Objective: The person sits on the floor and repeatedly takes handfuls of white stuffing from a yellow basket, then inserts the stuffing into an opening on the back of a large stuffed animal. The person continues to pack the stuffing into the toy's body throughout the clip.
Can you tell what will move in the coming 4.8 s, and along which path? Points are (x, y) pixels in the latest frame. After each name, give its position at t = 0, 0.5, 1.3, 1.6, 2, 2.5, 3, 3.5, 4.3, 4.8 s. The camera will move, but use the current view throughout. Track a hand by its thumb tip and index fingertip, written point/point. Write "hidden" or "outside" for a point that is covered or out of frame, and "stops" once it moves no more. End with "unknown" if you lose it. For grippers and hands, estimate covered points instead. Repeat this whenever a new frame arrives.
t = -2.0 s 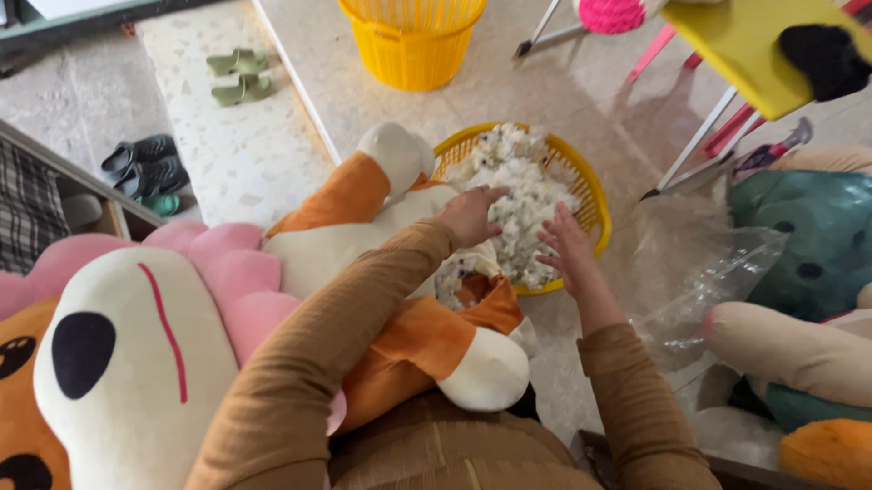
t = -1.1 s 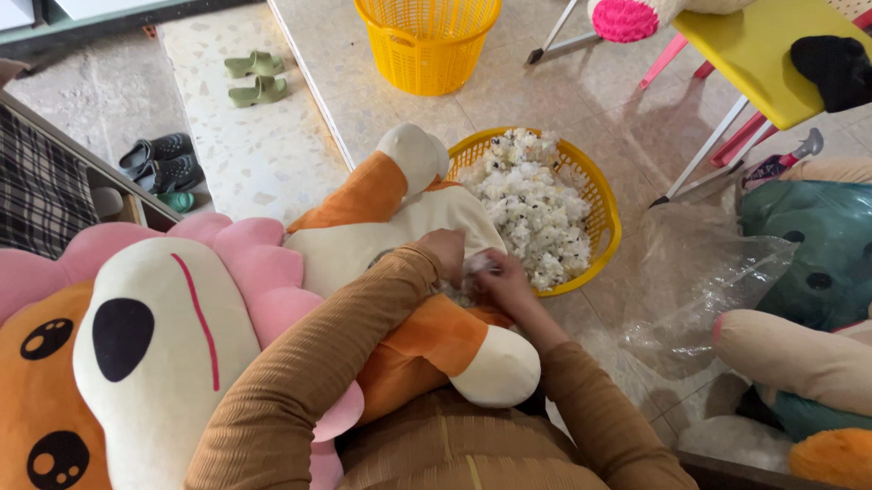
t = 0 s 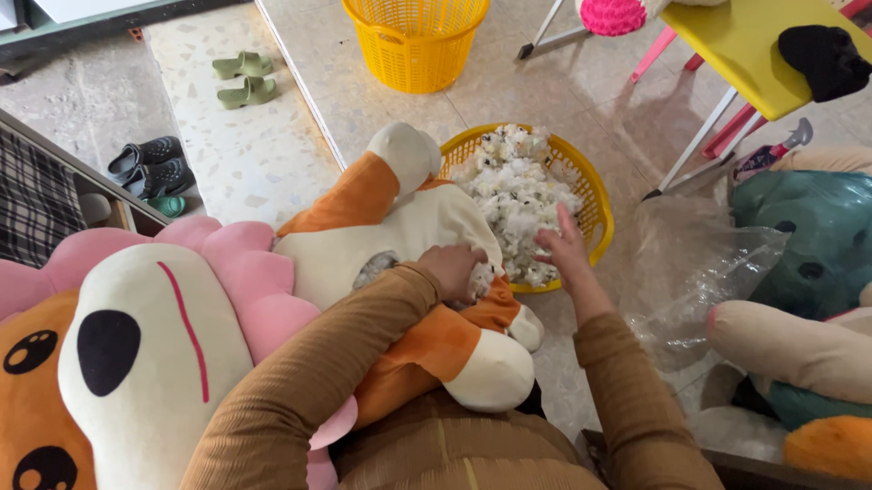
white fluffy stuffing: (480, 276) (482, 264) (557, 224) (525, 202) (525, 202) (475, 264) (483, 265) (490, 242) (525, 250) (521, 208)
left hand: (470, 300)/(484, 262) (478, 263)/(476, 247) (453, 287)/(462, 274) (455, 290)/(466, 268) (459, 284)/(470, 271) (466, 249)/(465, 229) (468, 268)/(468, 243) (465, 231)/(464, 211) (468, 243)/(468, 224) (519, 225)/(518, 178)
right hand: (543, 231)/(557, 206) (506, 270)/(506, 239) (560, 234)/(569, 224) (571, 230)/(585, 209) (530, 260)/(536, 243) (481, 272)/(480, 259) (491, 267)/(490, 255) (521, 249)/(517, 231) (539, 250)/(542, 234) (533, 230)/(557, 196)

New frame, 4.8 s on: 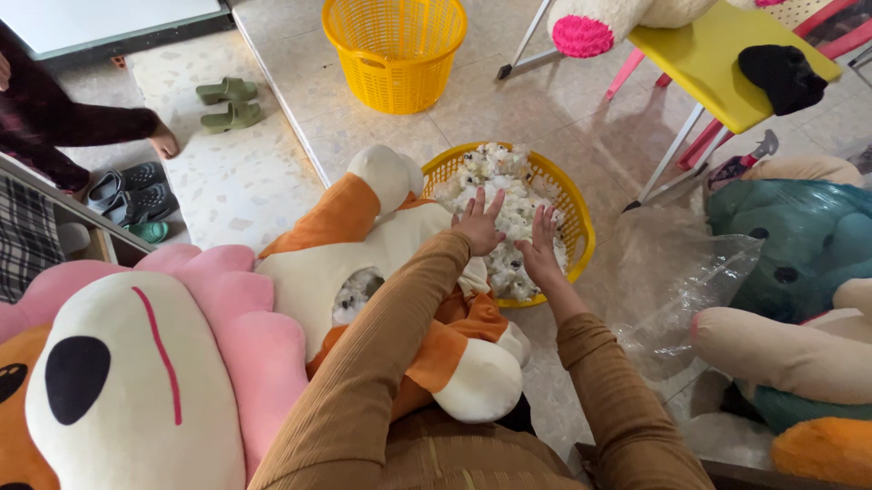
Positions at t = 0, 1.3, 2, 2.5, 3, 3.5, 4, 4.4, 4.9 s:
large orange plush lion with pink mane: (259, 340) (277, 346) (276, 341) (275, 343) (271, 348) stops
white fluffy stuffing: (504, 218) (504, 218) (536, 217) (502, 211) (450, 289) (455, 273) (543, 214) (453, 253) (459, 260)
left hand: (505, 236)/(501, 189) (457, 254)/(457, 244) (465, 304)/(460, 300) (447, 285)/(446, 275) (451, 288)/(459, 276) (460, 283)/(462, 258) (454, 267)/(457, 250) (461, 274)/(464, 231) (460, 279)/(466, 237)
right hand: (519, 240)/(542, 206) (430, 305)/(429, 303) (526, 220)/(527, 208) (515, 241)/(511, 227) (485, 274)/(475, 255) (472, 285)/(466, 265) (542, 221)/(553, 205) (497, 255)/(496, 228) (477, 266)/(472, 245)

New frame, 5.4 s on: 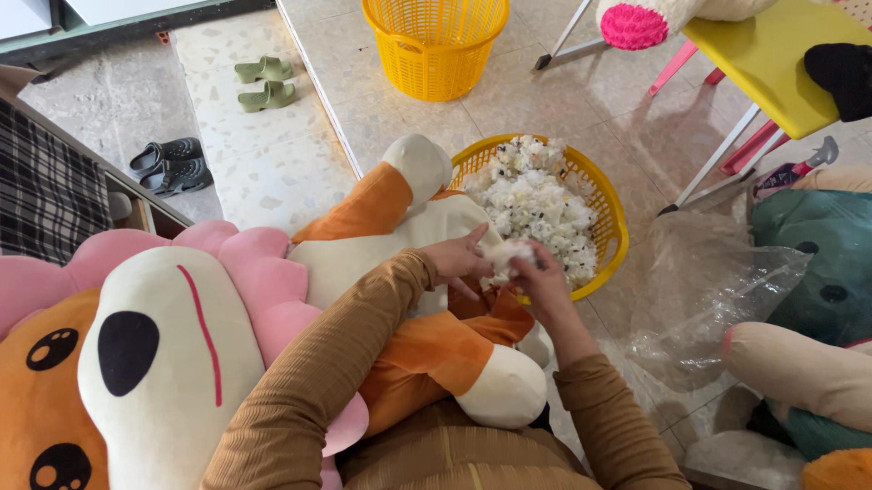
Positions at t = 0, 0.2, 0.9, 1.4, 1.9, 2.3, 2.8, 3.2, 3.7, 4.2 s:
white fluffy stuffing: (510, 256) (548, 233) (534, 213) (534, 213) (534, 213) (500, 265) (566, 205) (546, 194) (539, 205) (541, 219)
left hand: (487, 272)/(480, 227) (489, 270)/(492, 237) (485, 248)/(491, 233) (486, 252)/(487, 243) (493, 270)/(496, 252) (497, 286)/(492, 245) (499, 284)/(502, 248) (506, 280)/(511, 251) (501, 275)/(506, 249) (476, 322)/(462, 312)
right hand: (514, 261)/(516, 243) (555, 240)/(562, 230) (519, 261)/(517, 247) (424, 329)/(411, 316) (471, 325)/(462, 319) (516, 263)/(513, 257) (554, 219)/(563, 202) (531, 246)/(533, 213) (543, 244)/(552, 228) (538, 274)/(540, 254)

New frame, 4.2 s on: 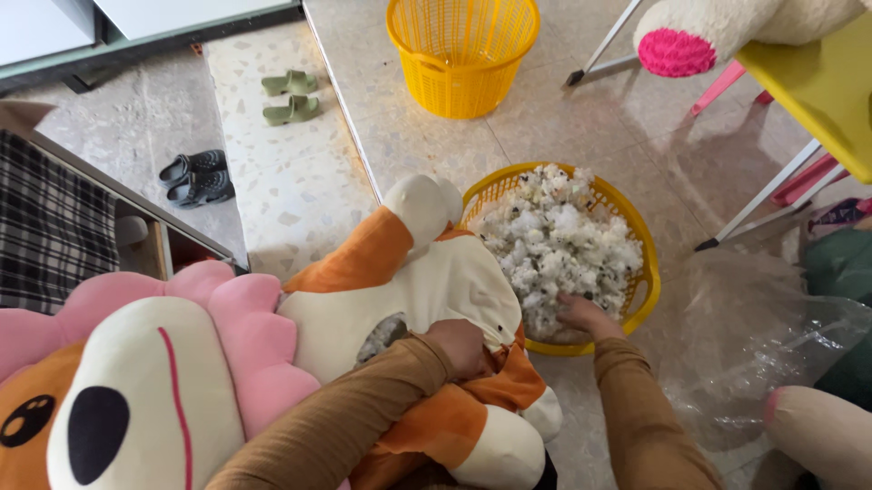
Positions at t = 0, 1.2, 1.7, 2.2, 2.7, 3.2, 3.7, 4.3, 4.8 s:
large orange plush lion with pink mane: (279, 381) (292, 319) (294, 319) (276, 351) (275, 371) (276, 364) (266, 369) (258, 382) (271, 373)
white fluffy stuffing: (559, 259) (556, 234) (561, 248) (557, 232) (554, 269) (554, 269) (554, 269) (554, 269) (524, 327)
left hand: (478, 374)/(465, 359) (527, 279)/(530, 232) (528, 299)/(527, 252) (531, 291)/(537, 242) (453, 284)/(471, 238) (452, 297)/(469, 259) (448, 306)/(484, 260) (472, 357)/(485, 326) (457, 355)/(464, 348)
right hand: (554, 313)/(558, 290) (534, 239)/(550, 217) (507, 228)/(518, 210) (528, 249)/(539, 222) (448, 344)/(436, 318) (445, 311)/(440, 282) (460, 366)/(458, 323) (475, 383)/(469, 342) (524, 344)/(525, 317)

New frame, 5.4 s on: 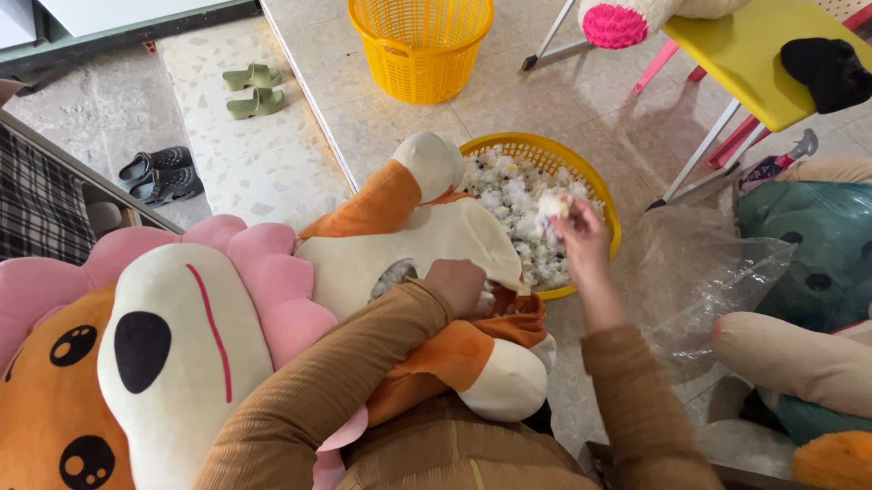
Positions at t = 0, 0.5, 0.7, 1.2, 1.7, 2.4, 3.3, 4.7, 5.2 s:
white fluffy stuffing: (553, 210) (491, 286) (490, 280) (498, 279) (536, 256) (487, 259) (487, 270) (489, 282) (488, 286)
left hand: (481, 306)/(470, 292) (478, 274)/(489, 270) (486, 270)/(490, 258) (472, 290)/(484, 269) (470, 300)/(477, 278) (484, 244)/(484, 233) (479, 254)/(487, 242) (528, 223)/(543, 171) (490, 243)/(497, 212)
right hand: (550, 219)/(563, 195) (540, 250)/(536, 239) (505, 292)/(506, 257) (510, 284)/(507, 265) (529, 265)/(530, 251) (495, 281)/(498, 246) (492, 286)/(505, 247) (506, 281)/(514, 252) (498, 305)/(493, 272)

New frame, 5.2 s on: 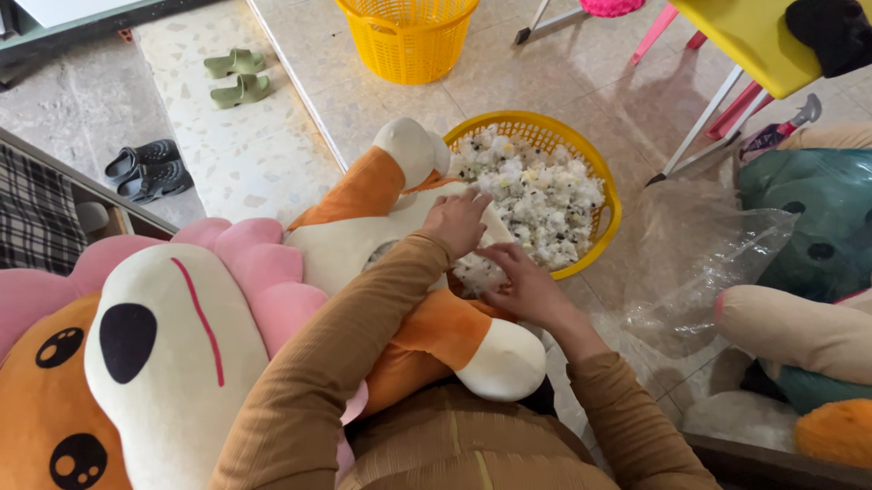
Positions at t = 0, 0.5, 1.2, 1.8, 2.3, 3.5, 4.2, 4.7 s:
white fluffy stuffing: (480, 272) (501, 252) (482, 244) (472, 220) (529, 200) (529, 200) (493, 241) (498, 244)
left hand: (481, 229)/(487, 197) (485, 257)/(487, 244) (488, 246)/(486, 233) (477, 226)/(474, 212) (520, 222)/(517, 168) (477, 245)/(481, 222) (482, 245)/(490, 217) (492, 250)/(492, 230)
right hand: (490, 291)/(484, 258) (517, 248)/(518, 236) (522, 240)/(540, 199) (517, 247)/(520, 242) (538, 245)/(554, 192) (468, 331)/(455, 320) (502, 248)/(497, 236) (507, 238)/(500, 232)

